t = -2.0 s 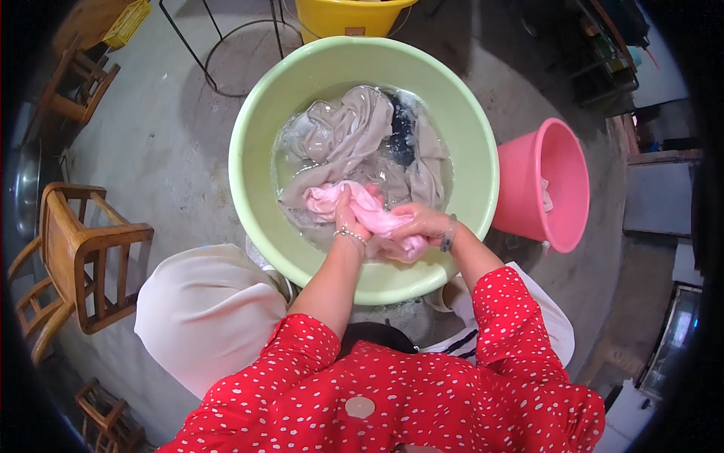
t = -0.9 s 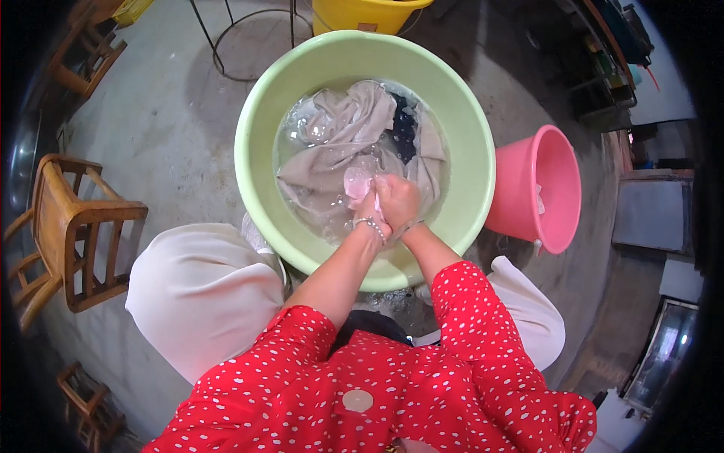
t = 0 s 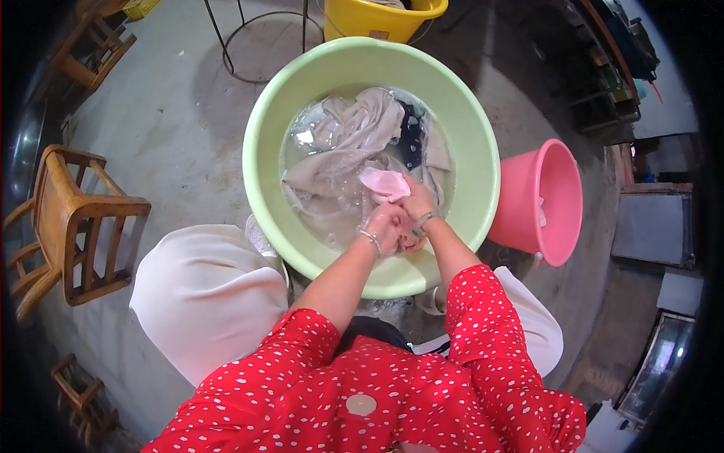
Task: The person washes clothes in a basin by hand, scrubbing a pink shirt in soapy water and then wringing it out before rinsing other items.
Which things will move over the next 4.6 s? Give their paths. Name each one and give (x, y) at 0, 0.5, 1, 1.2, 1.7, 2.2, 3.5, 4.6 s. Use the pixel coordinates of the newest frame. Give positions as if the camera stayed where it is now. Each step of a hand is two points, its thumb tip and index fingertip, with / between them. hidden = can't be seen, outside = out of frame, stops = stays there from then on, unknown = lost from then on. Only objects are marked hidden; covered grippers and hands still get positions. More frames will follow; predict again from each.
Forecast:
pink shirt: (387, 188) (384, 209) (396, 204) (392, 223) (362, 193) (367, 188) (356, 195) (369, 196)
left hand: (400, 206)/(406, 205) (368, 177)/(382, 186) (381, 186)/(397, 198) (389, 181)/(400, 198) (321, 166)/(324, 173) (349, 202)/(353, 205) (365, 223)/(360, 230) (367, 176)/(373, 192)
right hand: (399, 199)/(398, 176) (373, 223)/(377, 201) (379, 205)/(385, 205) (400, 195)/(403, 189) (389, 236)/(398, 218) (402, 206)/(404, 192) (371, 230)/(378, 217) (376, 195)/(377, 196)

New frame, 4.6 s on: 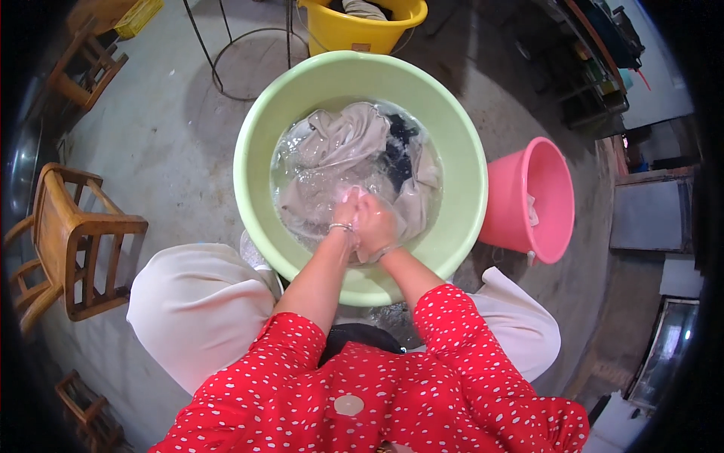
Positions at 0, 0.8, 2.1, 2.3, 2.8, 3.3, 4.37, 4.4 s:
pink shirt: (355, 206) (385, 221) (375, 208) (347, 202) (363, 207) (349, 199) (361, 222) (360, 223)
left hand: (352, 186)/(360, 201) (344, 189)/(373, 198) (322, 170)/(324, 174) (316, 185)/(302, 183) (337, 194)/(342, 204) (334, 183)/(355, 178) (344, 195)/(333, 183) (347, 197)/(335, 183)
right hand: (361, 204)/(362, 206) (392, 218)/(382, 193) (395, 187)/(397, 177) (359, 230)/(371, 215) (385, 203)/(383, 193) (333, 242)/(329, 228) (371, 249)/(372, 236) (376, 244)/(377, 231)

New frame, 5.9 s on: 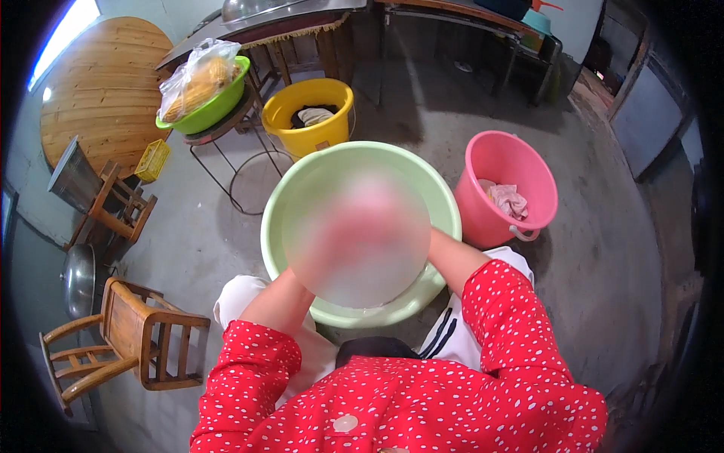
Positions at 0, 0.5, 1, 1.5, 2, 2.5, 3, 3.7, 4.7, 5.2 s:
pink shirt: (364, 213) (370, 212) (380, 215) (373, 233) (373, 226) (368, 225) (373, 215) (363, 193) (366, 231) (364, 247)
left hand: (357, 204)/(374, 200) (342, 182)/(364, 186) (358, 194)/(392, 197) (362, 204)/(390, 218) (356, 200)/(393, 221) (378, 216)/(384, 223) (382, 229)/(370, 211) (341, 173)/(370, 177) (379, 263)/(388, 261) (380, 283)/(383, 279)
right hand: (354, 221)/(364, 174) (373, 190)/(364, 171) (373, 195)/(377, 179) (367, 221)/(350, 179) (381, 169)/(351, 169) (368, 190)/(367, 181) (367, 194)/(364, 182) (359, 179)/(364, 172) (350, 237)/(344, 236) (347, 255)/(340, 254)

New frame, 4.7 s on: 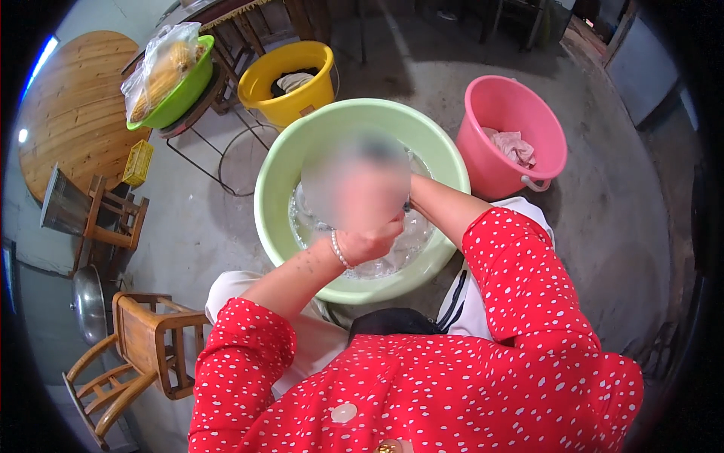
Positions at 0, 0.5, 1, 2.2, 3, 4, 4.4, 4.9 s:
pink shirt: (368, 195) (367, 211) (380, 211) hidden (510, 144) stops
small dark navy garment: (376, 152) (376, 152) (376, 152) (376, 152) (377, 139) (349, 226) (268, 224) (213, 242)
left hand: (386, 231)/(395, 228) (389, 252)/(392, 248) (363, 201)/(368, 198) (374, 231)/(370, 223) (404, 214)/(385, 209) (370, 193)/(369, 187) (330, 219)/(353, 220) (341, 224)/(347, 215)
right hand: (350, 205)/(343, 205) (349, 225)/(341, 225) (360, 187)/(361, 200) (487, 130)/(478, 121) (460, 199)/(452, 183) (392, 235)/(387, 216) (361, 204)/(353, 188) (334, 225)/(333, 213)

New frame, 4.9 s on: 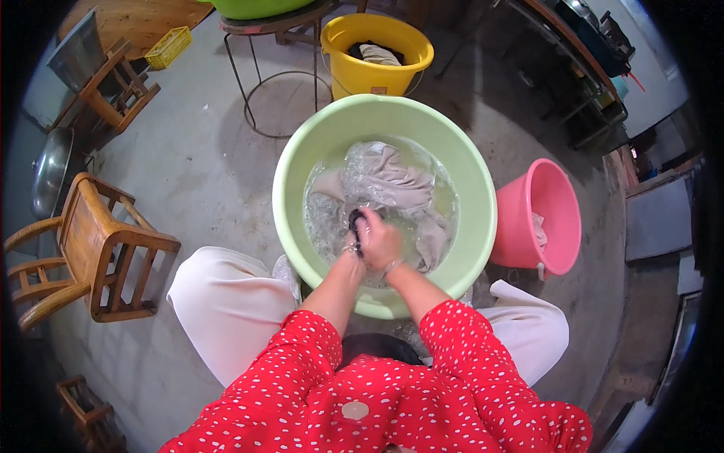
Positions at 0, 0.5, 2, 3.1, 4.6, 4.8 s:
small dark navy garment: (358, 224) (388, 228) (372, 216) (391, 203) (375, 208) (396, 232)
left hand: (361, 218)/(372, 213) (380, 221)/(391, 228) (365, 225)/(378, 224) (370, 220)/(372, 228) (375, 222)/(390, 220) (392, 222)/(403, 230)
right hand: (367, 221)/(370, 208) (396, 220)/(399, 213) (372, 225)/(374, 221) (408, 212)/(413, 214) (372, 233)/(381, 236) (403, 226)/(408, 227)

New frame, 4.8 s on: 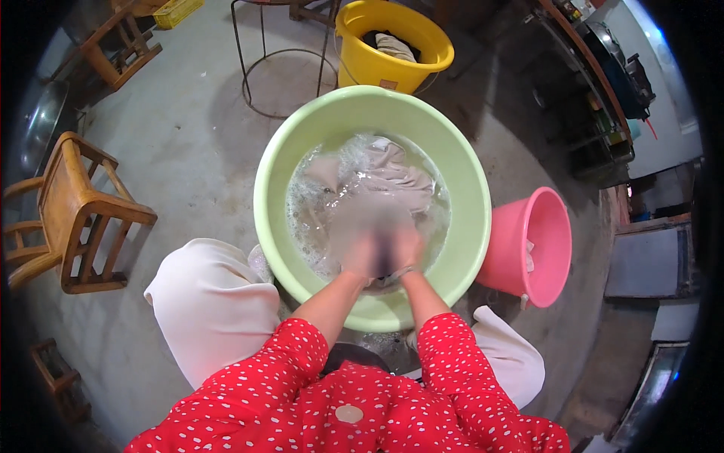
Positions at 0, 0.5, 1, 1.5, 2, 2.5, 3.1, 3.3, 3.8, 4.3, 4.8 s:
small dark navy garment: (382, 249) (378, 244) (395, 252) (371, 247) (352, 239) (372, 236) (359, 241) (373, 233) (353, 242) (367, 249) (358, 251)
left hand: (377, 226)/(387, 235) (389, 240)/(394, 232) (393, 244)/(395, 233) (359, 244)/(358, 231) (342, 227)/(359, 221) (366, 229)/(376, 232) (350, 239)/(352, 241) (355, 237)/(356, 242) (337, 222)/(361, 216) (366, 226)/(373, 234) (354, 238)/(352, 234)
right hand: (389, 231)/(393, 233) (372, 243)/(375, 239) (398, 228)/(400, 233) (372, 249)/(372, 246) (348, 268)/(339, 252) (361, 234)/(370, 236) (373, 256)/(374, 246) (389, 238)/(386, 229) (323, 269)/(329, 255) (374, 221)/(375, 228) (365, 254)/(368, 243)

